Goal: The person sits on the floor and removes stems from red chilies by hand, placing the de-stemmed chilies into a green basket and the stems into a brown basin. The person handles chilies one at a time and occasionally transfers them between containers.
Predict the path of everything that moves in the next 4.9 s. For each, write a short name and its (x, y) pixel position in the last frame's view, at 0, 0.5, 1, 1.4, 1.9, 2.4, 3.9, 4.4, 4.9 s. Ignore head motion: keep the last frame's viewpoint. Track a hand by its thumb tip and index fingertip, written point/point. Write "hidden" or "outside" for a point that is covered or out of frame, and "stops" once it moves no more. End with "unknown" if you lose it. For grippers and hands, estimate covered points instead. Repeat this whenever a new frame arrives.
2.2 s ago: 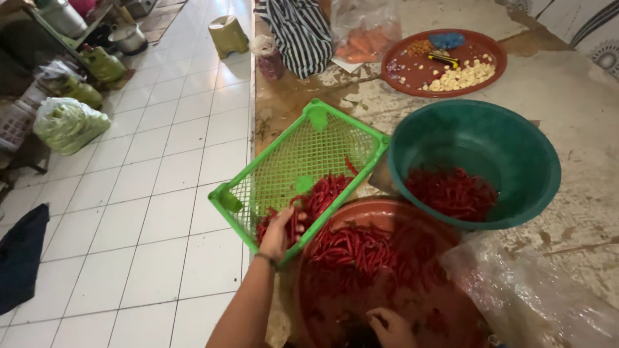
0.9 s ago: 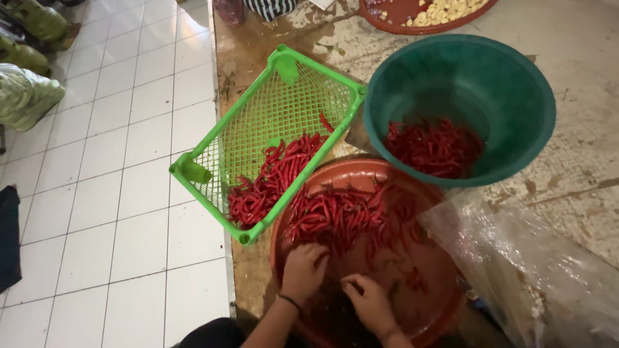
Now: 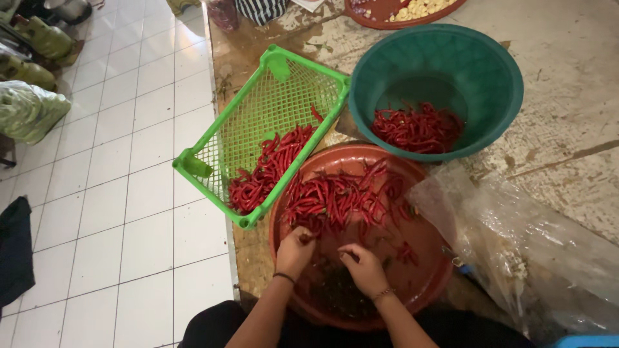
bunch of red chilies: (307, 238) (322, 275) (320, 278) (299, 272) (340, 220) (328, 219) (308, 245) (315, 260) (295, 297)
left hand: (313, 241)/(310, 237) (323, 280)/(318, 278) (320, 283)/(319, 280) (308, 273)/(309, 273) (346, 222)/(340, 223) (334, 219)/(333, 218) (306, 236)/(312, 239) (326, 256)/(328, 248) (293, 285)/(301, 284)
right hand: (343, 254)/(340, 249) (330, 277)/(329, 273) (327, 281)/(326, 279) (329, 269)/(324, 271) (321, 285)/(321, 278) (329, 278)/(327, 275) (325, 287)/(322, 280) (349, 248)/(350, 244) (410, 227)/(420, 226)

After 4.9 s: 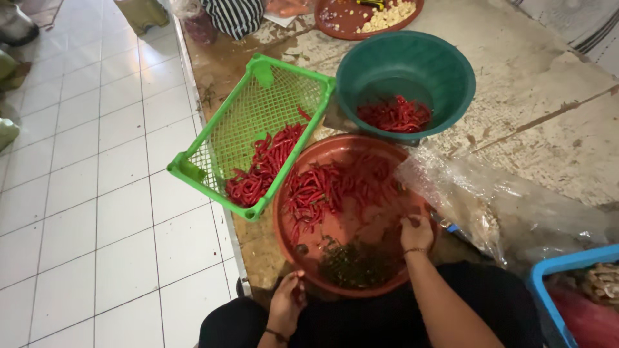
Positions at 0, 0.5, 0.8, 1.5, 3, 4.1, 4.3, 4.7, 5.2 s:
bunch of red chilies: (299, 288) (310, 282) (322, 275) (317, 276) (307, 213) (316, 243) (318, 248) (319, 252) (319, 255)
left hand: (295, 278)/(303, 275) (309, 266)/(312, 263) (319, 257)/(319, 255) (313, 262)/(317, 250) (313, 218)/(310, 205) (320, 242)/(319, 236) (320, 250)/(320, 244) (322, 254)/(321, 247) (321, 259)/(322, 255)
right hand: (399, 205)/(407, 204) (397, 209)/(400, 205) (347, 249)/(347, 240) (411, 214)/(413, 211) (353, 229)/(351, 225) (338, 233)/(333, 229) (332, 242)/(326, 237) (329, 249)/(325, 248) (332, 254)/(330, 254)

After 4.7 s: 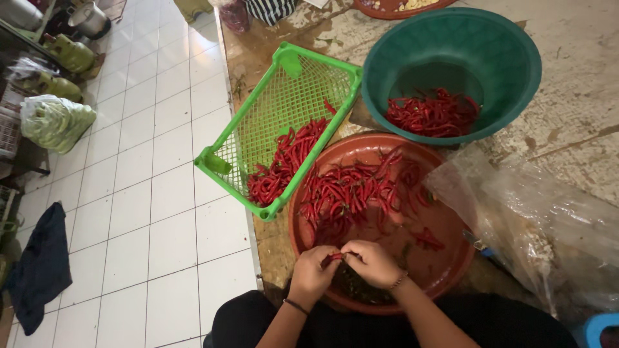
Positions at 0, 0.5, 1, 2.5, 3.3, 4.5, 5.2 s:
bunch of red chilies: (334, 257) (334, 260) (321, 254) (328, 247) (337, 260) (278, 183) hidden
left hand: (336, 260)/(336, 253) (336, 264)/(338, 260) (326, 252)/(327, 248) (325, 241)/(330, 236) (344, 266)/(342, 261) (254, 168)/(274, 165) (323, 183)/(323, 179)
right hand: (345, 255)/(342, 253) (349, 261)/(346, 260) (349, 257)/(347, 258) (351, 244)/(349, 231) (351, 259)/(352, 259) (355, 276)/(351, 278) (362, 282)/(354, 282)

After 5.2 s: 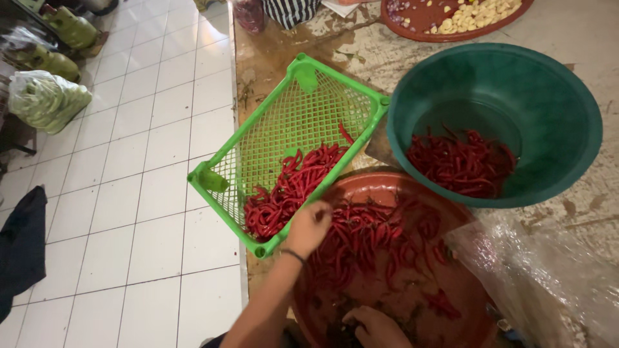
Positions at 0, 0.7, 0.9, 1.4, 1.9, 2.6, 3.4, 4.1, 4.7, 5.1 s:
bunch of red chilies: hidden (314, 246) (334, 274) (320, 339) outside (315, 335) (324, 315) (322, 329) (324, 330) (325, 343)
left hand: (327, 215)/(328, 209) (316, 242)/(316, 237) (331, 275)/(336, 272) (325, 340)/(323, 332) outside/(324, 347) (313, 306)/(322, 301) (327, 288)/(333, 282) (315, 302)/(327, 294) (317, 312)/(324, 303) (318, 327)/(332, 318)
right hand: (359, 329)/(350, 326) (352, 309)/(346, 307) (354, 295)/(348, 286) (333, 334)/(330, 335) outside (381, 328)/(375, 313) (350, 268)/(340, 251) (353, 302)/(349, 282) outside outside/(346, 325)

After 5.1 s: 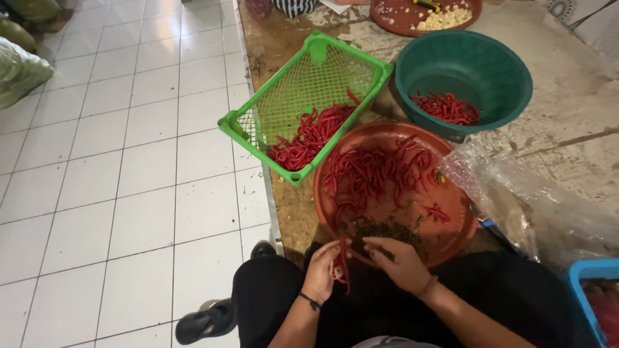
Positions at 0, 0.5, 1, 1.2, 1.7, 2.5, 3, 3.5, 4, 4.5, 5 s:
bunch of red chilies: (342, 263) (346, 268) (352, 269) (354, 274) (327, 268) (337, 260) (344, 257) (343, 238) (353, 243) (351, 244) (345, 252)
left hand: (336, 250)/(347, 243) (351, 255)/(355, 252) (360, 272)/(358, 270) (360, 277)/(362, 279) (322, 246)/(329, 243) (336, 245)/(336, 238) (336, 242)/(343, 239) (341, 235)/(340, 225) (353, 233)/(354, 228) (348, 228)/(352, 229) (335, 232)/(338, 230)
right hand: (373, 253)/(365, 238) (358, 249)/(357, 246) (367, 272)/(369, 271) (371, 276)/(369, 276) (372, 262)/(360, 256) (380, 225)/(375, 223) (362, 190)/(356, 185) (355, 223)/(352, 218) (366, 246)/(364, 247) (369, 244)/(365, 248) (354, 264)/(348, 262)

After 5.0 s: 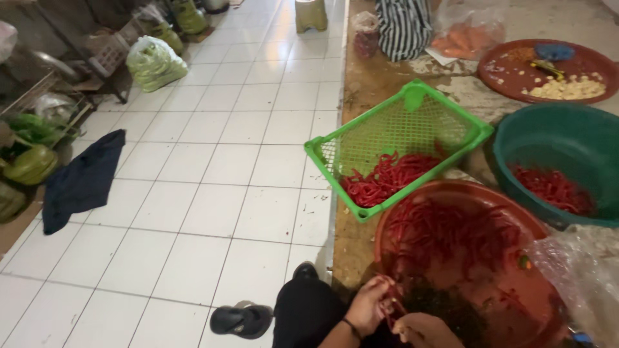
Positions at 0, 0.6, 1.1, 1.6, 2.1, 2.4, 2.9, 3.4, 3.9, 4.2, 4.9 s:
bunch of red chilies: (392, 304) (359, 281) (363, 188) (371, 174) hidden hidden hidden hidden hidden hidden hidden
bunch of red chilies: hidden hidden hidden hidden hidden hidden (427, 258) (417, 260) (414, 274) (412, 279) (389, 287)
left hand: (387, 281)/(390, 279) (351, 261)/(361, 261) (351, 166)/(362, 169) (369, 146)/(373, 151) (413, 175)/(410, 166) (442, 255)/(439, 254) (429, 261)/(427, 257) (415, 263)/(417, 258) (415, 277)/(413, 272) (411, 280)/(408, 274) (385, 291)/(386, 292)
right hand: (399, 322)/(393, 318) (425, 285)/(416, 282) (421, 285)/(412, 283) (418, 299)/(407, 296) (415, 300)/(406, 299) (405, 305)/(395, 311) (394, 300)/(389, 303) (443, 266)/(442, 257) (423, 279)/(417, 274) (420, 283)/(418, 282) (408, 296)/(401, 297)

